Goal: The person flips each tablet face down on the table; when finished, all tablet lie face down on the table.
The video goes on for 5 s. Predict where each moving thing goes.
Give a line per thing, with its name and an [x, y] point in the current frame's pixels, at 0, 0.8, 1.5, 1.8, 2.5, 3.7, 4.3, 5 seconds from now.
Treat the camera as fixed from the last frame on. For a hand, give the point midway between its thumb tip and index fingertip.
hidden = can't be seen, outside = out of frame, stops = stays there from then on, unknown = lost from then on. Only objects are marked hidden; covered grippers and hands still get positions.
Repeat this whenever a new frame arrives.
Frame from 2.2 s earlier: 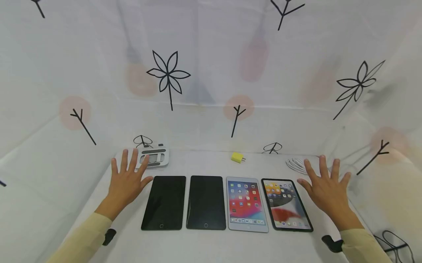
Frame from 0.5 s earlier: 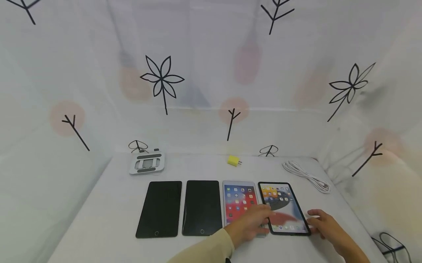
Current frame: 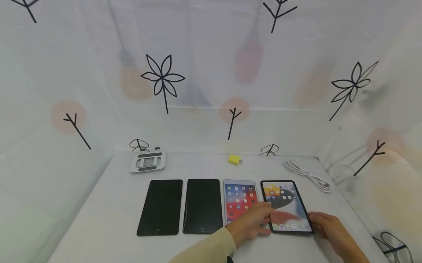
gray tablet with thin black bezel and lit screen: [286, 206] [277, 198] [274, 192] [282, 195] [284, 204] [284, 207] stops
left hand: [281, 209] [287, 199] [282, 192] [282, 193] [277, 209] [275, 211] [251, 213] [240, 213]
right hand: [314, 217] [293, 205] [288, 200] [297, 191] [302, 194] [303, 201] [304, 197] [266, 184]

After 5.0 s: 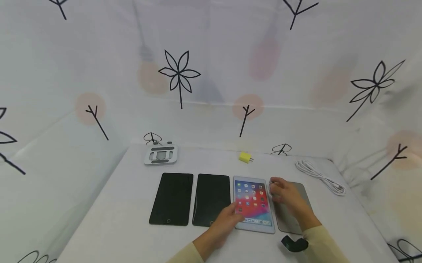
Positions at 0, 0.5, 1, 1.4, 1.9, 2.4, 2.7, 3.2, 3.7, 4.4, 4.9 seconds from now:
gold tablet with white bezel: [253, 204] [253, 204] [254, 202] [254, 198] [250, 194] [247, 191] [248, 191] [252, 192] [253, 200] [254, 204] [254, 205]
left hand: [249, 210] [252, 210] [253, 209] [256, 209] [262, 203] [263, 204] [259, 203] [250, 198] [245, 208] [245, 206] [244, 202]
right hand: [277, 183] [274, 183] [277, 183] [273, 181] [265, 180] [259, 177] [254, 177] [270, 177] [272, 183] [273, 186] [273, 188]

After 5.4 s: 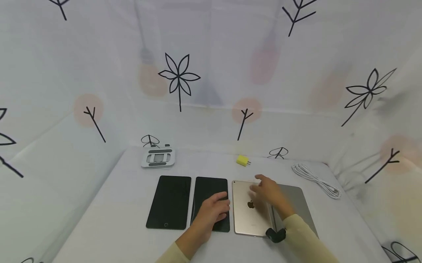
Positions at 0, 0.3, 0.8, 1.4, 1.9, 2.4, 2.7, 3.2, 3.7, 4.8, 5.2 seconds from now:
space gray tablet with dark screen: [210, 203] [210, 203] [210, 203] [211, 202] [211, 202] [211, 198] [210, 196] [211, 192] [213, 196] [211, 200] [213, 202]
left hand: [233, 200] [211, 202] [205, 204] [204, 205] [206, 203] [221, 210] [221, 210] [215, 205] [209, 195] [201, 208] [205, 209]
right hand: [260, 183] [239, 178] [233, 178] [235, 177] [232, 176] [231, 172] [229, 170] [223, 168] [230, 175] [231, 179] [231, 180]

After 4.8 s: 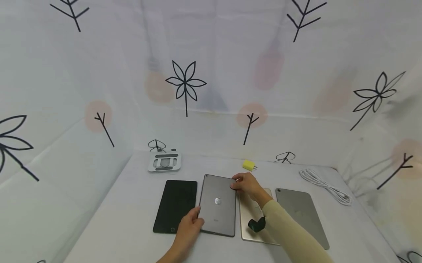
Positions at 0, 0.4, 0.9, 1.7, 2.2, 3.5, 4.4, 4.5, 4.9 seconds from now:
space gray tablet with dark screen: [176, 206] [176, 206] [176, 206] [176, 206] [176, 206] [172, 196] [170, 196] [171, 197] [175, 203]
left hand: [208, 214] [212, 214] [213, 216] [181, 209] [173, 212] [179, 209] [161, 203] [160, 206] [159, 216]
right hand: [237, 184] [237, 185] [237, 186] [218, 180] [198, 183] [185, 191] [192, 181] [195, 180] [198, 183]

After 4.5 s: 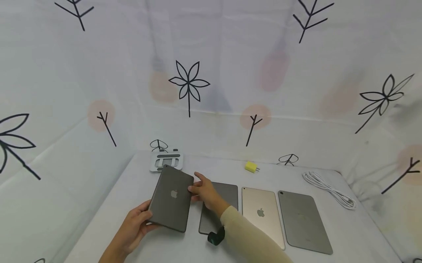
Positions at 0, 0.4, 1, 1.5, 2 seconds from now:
left hand: [161, 207] [160, 216] [157, 218] [158, 219] [159, 216]

